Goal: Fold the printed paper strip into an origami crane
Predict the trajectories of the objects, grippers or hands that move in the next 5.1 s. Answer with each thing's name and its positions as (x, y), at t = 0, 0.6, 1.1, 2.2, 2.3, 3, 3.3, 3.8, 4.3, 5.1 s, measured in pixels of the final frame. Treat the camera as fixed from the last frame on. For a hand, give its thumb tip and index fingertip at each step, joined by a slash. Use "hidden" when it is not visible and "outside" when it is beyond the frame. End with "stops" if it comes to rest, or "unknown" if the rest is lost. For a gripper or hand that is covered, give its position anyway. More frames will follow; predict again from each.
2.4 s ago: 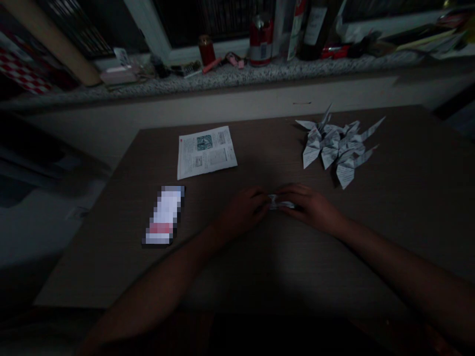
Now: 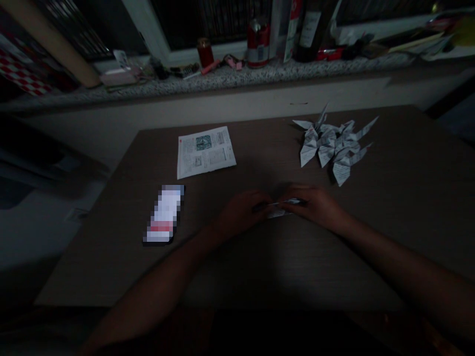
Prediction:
partly folded newsprint origami crane: (275, 210) (275, 206) (272, 209) (269, 214) (268, 213) (269, 216) (268, 218) (269, 218) (268, 218) (264, 221)
right hand: (280, 205)/(278, 206) (280, 200)/(282, 198) (279, 202)/(280, 201) (293, 190)/(289, 207) (289, 196)/(285, 203) (282, 201)/(286, 205) (280, 208)/(278, 205) (283, 204)/(283, 209) (278, 210)/(278, 207) (287, 197)/(286, 207)

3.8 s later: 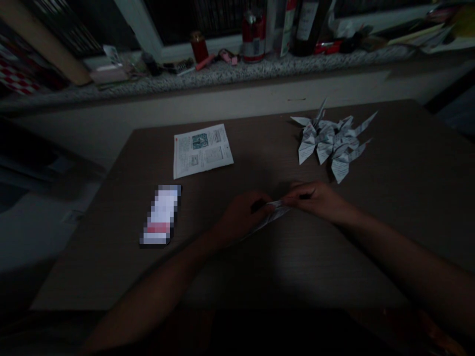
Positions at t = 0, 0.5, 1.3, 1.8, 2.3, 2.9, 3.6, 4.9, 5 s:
partly folded newsprint origami crane: (268, 217) (267, 217) (263, 220) (258, 205) (263, 199) (267, 197) (268, 201) (272, 197) (271, 198)
left hand: (275, 207)/(273, 208) (276, 208)/(273, 207) (270, 210)/(274, 204) (257, 189)/(254, 188) (255, 183)/(250, 185) (254, 200)/(254, 177) (263, 204)/(266, 199) (268, 194)/(257, 179) (268, 195)/(258, 181)
right hand: (282, 203)/(282, 208) (277, 208)/(277, 205) (285, 196)/(285, 206) (283, 191)/(287, 194) (268, 211)/(272, 196) (276, 201)/(271, 196) (277, 206)/(270, 203) (275, 194)/(276, 196) (273, 196)/(276, 197)

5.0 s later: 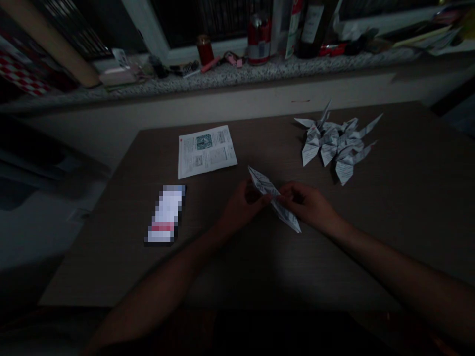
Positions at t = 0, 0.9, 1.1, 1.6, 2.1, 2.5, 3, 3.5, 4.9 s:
left hand: (272, 196)/(262, 182) (272, 197)/(270, 200) (273, 197)/(271, 197) (273, 205)/(273, 198) (274, 201)/(274, 198) (275, 199)/(271, 202) (271, 194)/(270, 200) (260, 183)/(265, 186) (257, 184)/(259, 181)
right hand: (277, 198)/(279, 198) (272, 205)/(279, 205) (273, 204)/(277, 201) (283, 205)/(278, 203) (281, 202)/(282, 196) (277, 201)/(280, 207) (273, 205)/(275, 216) (272, 206)/(274, 218) (278, 204)/(277, 215)

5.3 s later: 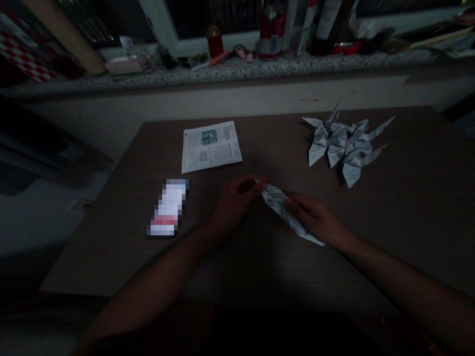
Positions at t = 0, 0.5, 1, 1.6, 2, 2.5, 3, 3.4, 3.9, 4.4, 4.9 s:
partly folded newsprint origami crane: (285, 210) (283, 207) (282, 205) (283, 211) (286, 207) (286, 200) (282, 197) (281, 195) (285, 201) (293, 205) (292, 209)
left hand: (266, 184)/(265, 182) (264, 182)/(261, 182) (258, 175)/(264, 178) (264, 181)/(267, 200) (256, 176)/(262, 173) (277, 218)/(287, 202) (280, 222)/(287, 202) (278, 222)/(286, 203) (280, 222)/(288, 204) (280, 221)/(290, 205) (281, 216)/(284, 197)
right hand: (283, 202)/(283, 215) (284, 202)/(287, 217) (284, 202)/(286, 215) (283, 205)/(285, 219) (285, 199)/(286, 212) (287, 196)/(284, 192) (289, 200)/(278, 188) (288, 203)/(277, 184) (286, 214)/(281, 185) (311, 240)/(304, 207) (310, 248)/(295, 221)

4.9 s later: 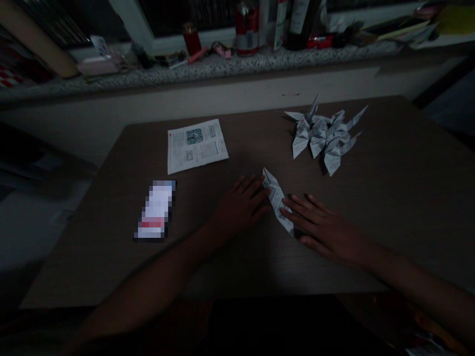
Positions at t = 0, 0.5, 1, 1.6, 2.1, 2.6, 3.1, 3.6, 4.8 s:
partly folded newsprint origami crane: (278, 202) (266, 198) (266, 198) (266, 199) (266, 199) (267, 199) (266, 197) (256, 194) (259, 196)
left hand: (269, 209)/(271, 191) (264, 205)/(263, 185) (258, 207)/(266, 194) (258, 204)/(263, 196) (260, 202)/(262, 196) (261, 195)/(261, 192) (259, 192)/(258, 192) (252, 188)/(252, 184) (262, 202)/(259, 189)
right hand: (298, 237)/(281, 212) (283, 202)/(268, 197) (277, 200)/(266, 194) (275, 201)/(265, 196) (276, 198)/(267, 195) (272, 195)/(272, 195) (272, 192)/(273, 189) (270, 201)/(262, 194) (272, 201)/(261, 196)

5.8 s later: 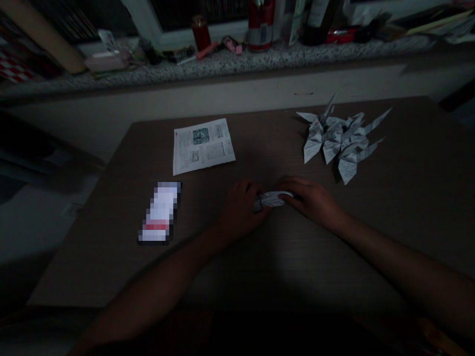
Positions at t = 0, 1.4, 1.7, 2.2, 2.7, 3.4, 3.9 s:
left hand: (268, 208)/(264, 194) (266, 219)/(269, 204) (264, 225)/(269, 207) (264, 229)/(270, 207) (263, 231)/(270, 207) (263, 229)/(268, 209) (264, 231)/(268, 209)
right hand: (281, 197)/(274, 194) (282, 196)/(272, 195) (282, 197)/(272, 195) (282, 196)/(271, 194) (272, 233)/(262, 196) (282, 224)/(275, 190) (271, 226)/(263, 195)

